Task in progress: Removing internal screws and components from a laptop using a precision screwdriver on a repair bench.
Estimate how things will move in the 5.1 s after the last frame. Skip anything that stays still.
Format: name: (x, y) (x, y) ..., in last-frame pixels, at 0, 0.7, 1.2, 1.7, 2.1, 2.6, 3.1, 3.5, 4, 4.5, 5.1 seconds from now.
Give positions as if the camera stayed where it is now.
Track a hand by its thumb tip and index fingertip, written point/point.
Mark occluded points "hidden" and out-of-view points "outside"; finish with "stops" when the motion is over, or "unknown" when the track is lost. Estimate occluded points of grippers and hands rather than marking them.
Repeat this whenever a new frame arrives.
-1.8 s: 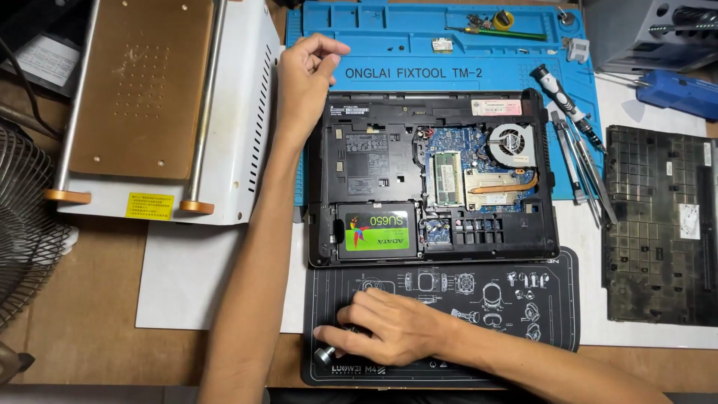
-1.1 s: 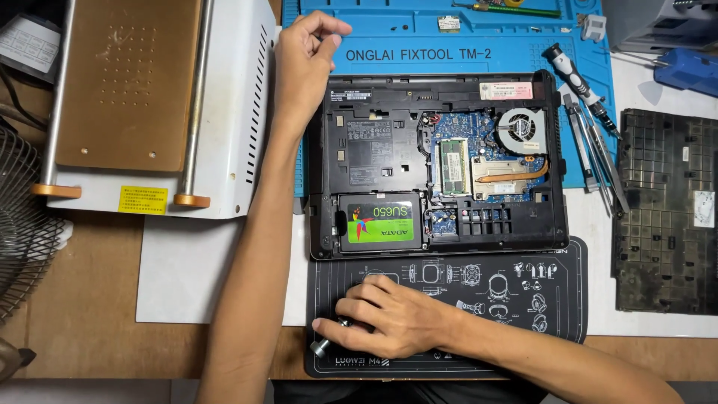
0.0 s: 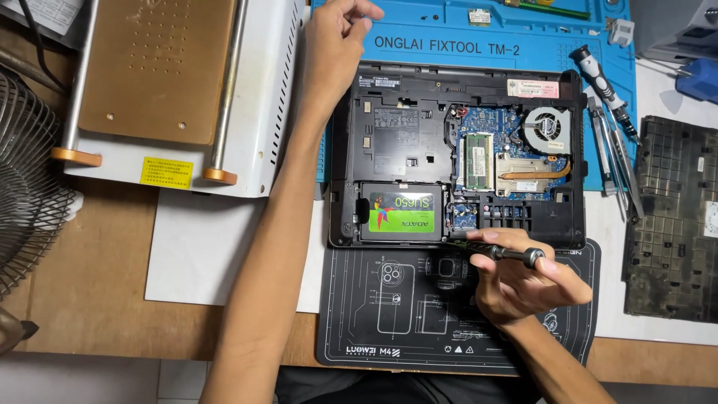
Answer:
black precision screwdriver with silver cap: (497, 251) (493, 244) (487, 243) (473, 244) (475, 237) (471, 248) (470, 248) (473, 245) (470, 242) (475, 233) (528, 202)
right hand: (481, 255)/(542, 268) (481, 239)/(532, 258) (465, 246)/(522, 258) (440, 261)/(503, 255) (467, 248)/(503, 245) (449, 250)/(489, 257) (452, 251)/(491, 256) (452, 260)/(496, 250) (452, 258)/(494, 246) (465, 253)/(508, 231) (529, 214)/(533, 188)

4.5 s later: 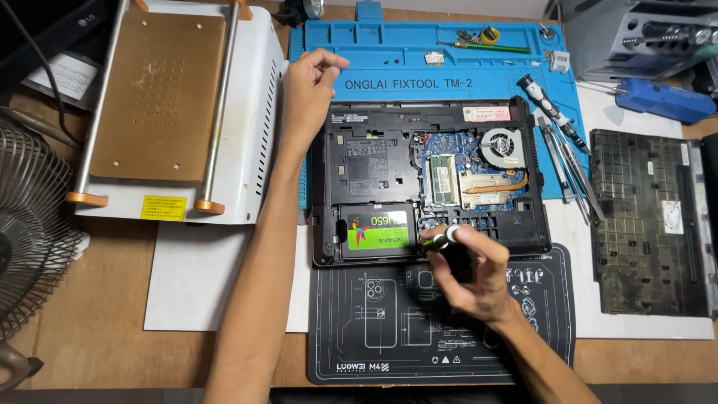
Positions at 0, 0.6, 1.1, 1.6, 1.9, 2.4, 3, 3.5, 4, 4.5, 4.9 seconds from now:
black precision screwdriver with silver cap: (439, 241) (483, 211) (490, 215) (435, 112) (349, 36) (360, 31) (471, 166) (443, 196) (440, 199) (432, 200) (434, 191)
left hand: (335, 68)/(351, 66) (335, 69)/(351, 67) (335, 68)/(350, 66) (319, 61)/(326, 48) (313, 59)/(321, 43) (309, 55)/(315, 37) (324, 57)/(329, 48) (326, 60)/(333, 52) stops
right hand: (434, 262)/(463, 236) (483, 220)/(486, 198) (483, 226)/(494, 207) (428, 126)/(428, 108) (353, 52)/(343, 40) (365, 46)/(353, 31) (460, 176)/(511, 149) (432, 211)/(464, 197) (424, 209)/(459, 203) (418, 211)/(448, 200) (426, 206)/(449, 180)

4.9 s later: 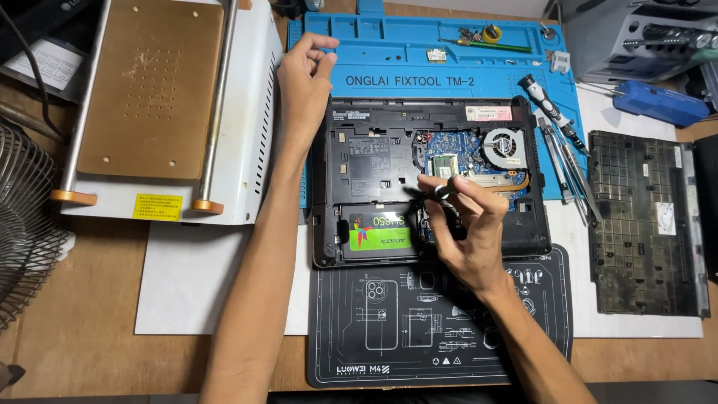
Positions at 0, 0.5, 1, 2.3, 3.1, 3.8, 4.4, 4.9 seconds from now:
black precision screwdriver with silver cap: (442, 192) (430, 202) (433, 202) (432, 204) (436, 199) (438, 195) (447, 192) (448, 191)
black laptop battery: hidden hidden hidden (284, 124) (204, 299) (184, 276) (186, 271) (182, 288)
left hand: (331, 54)/(339, 46) (344, 57)/(355, 54) (344, 60)/(346, 52) (302, 154)/(293, 111) (195, 318)/(196, 267) (160, 288)/(170, 248) (171, 272)/(174, 251) (298, 262)/(320, 247)
right hand: (431, 207)/(459, 182) (418, 216)/(444, 202) (422, 215)/(451, 203) (423, 213)/(440, 197) (431, 210)/(463, 194) (436, 208)/(465, 192) (444, 207)/(464, 193) (448, 205)/(475, 183)

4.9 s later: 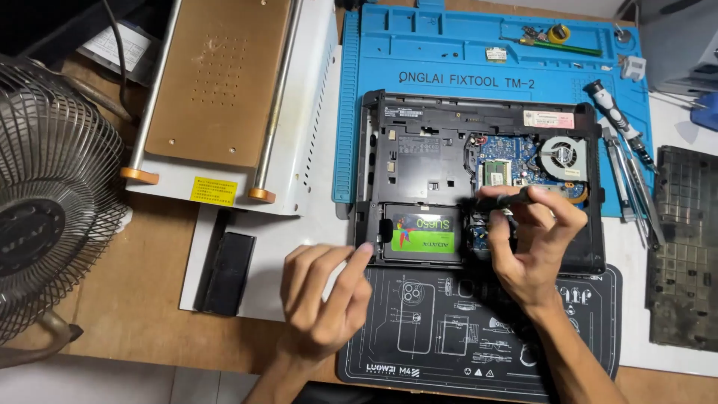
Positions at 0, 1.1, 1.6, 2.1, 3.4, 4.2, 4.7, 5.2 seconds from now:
black precision screwdriver with silver cap: (501, 201) (495, 204) (497, 203) (486, 209) (491, 206) (497, 206) (494, 206) (488, 207)
left hand: (342, 259)/(366, 247) (403, 166)/(416, 158) (407, 173)/(424, 167) (398, 169)/(421, 165) (420, 188)/(441, 177) stops
right hand: (498, 215)/(534, 195) (491, 215)/(527, 194) (485, 216)/(523, 193) (474, 221)/(502, 203) (477, 217)/(515, 195) (484, 217)/(519, 192) (483, 217)/(516, 194) (481, 220)/(513, 200)

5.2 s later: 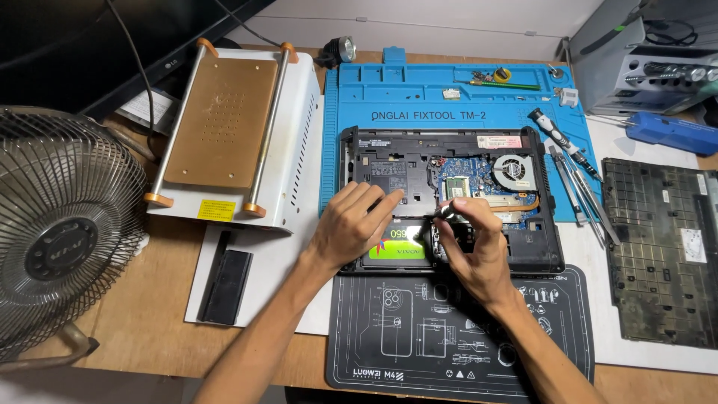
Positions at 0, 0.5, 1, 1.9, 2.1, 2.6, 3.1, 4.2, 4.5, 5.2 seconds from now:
black precision screwdriver with silver cap: (444, 212) (443, 213) (448, 210) (443, 212) (448, 210) (446, 210) (448, 209) (474, 195) (475, 197) (455, 213)
left hand: (389, 202)/(404, 193) (383, 199)/(399, 194) (385, 201)/(402, 195) (390, 202)/(402, 200) (394, 203)/(404, 202) (406, 216)/(411, 213) (407, 220)/(412, 214) (409, 223)/(413, 217) stops
right hand: (442, 225)/(460, 203) (438, 227)/(457, 205) (439, 222)/(463, 197) (441, 226)/(462, 202) (437, 223)/(462, 196) (440, 222)/(460, 196) (439, 222)/(460, 195) (477, 202)/(518, 168) (480, 202)/(515, 169) (445, 224)/(469, 203)

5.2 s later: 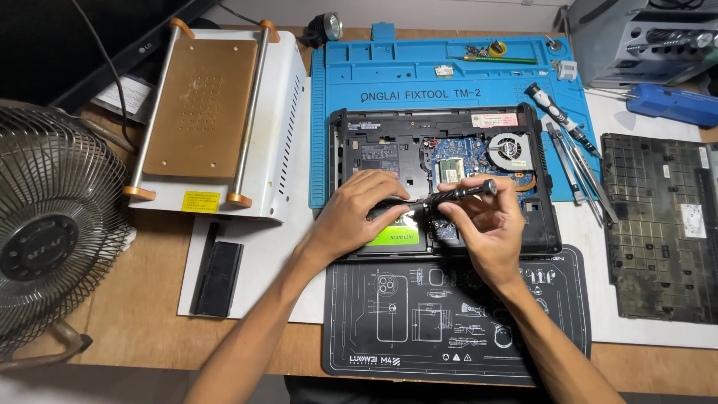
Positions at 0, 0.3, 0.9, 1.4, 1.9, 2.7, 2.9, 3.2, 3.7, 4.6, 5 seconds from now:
black precision screwdriver with silver cap: (451, 195) (455, 196) (465, 198) (450, 211) (448, 211) (470, 206) (475, 206) (504, 192) (498, 190) (492, 192) (484, 211)
left hand: (408, 208)/(407, 201) (403, 205)/(403, 203) (339, 151)/(341, 153) (297, 156)/(301, 158) (288, 161)/(298, 161) (303, 152)/(316, 167) (315, 151)/(322, 163) (345, 155)/(349, 159) (402, 198)/(395, 188) (371, 65)/(378, 63) (351, 93)/(365, 93)
right hand: (441, 207)/(465, 184) (449, 203)/(472, 188) (447, 201)/(472, 193) (433, 211)/(454, 204) (433, 212)/(451, 205) (449, 208)/(465, 196) (455, 205)/(472, 193) (487, 188)/(505, 177) (478, 188)/(496, 180) (471, 197)/(491, 184) (459, 205)/(470, 194)

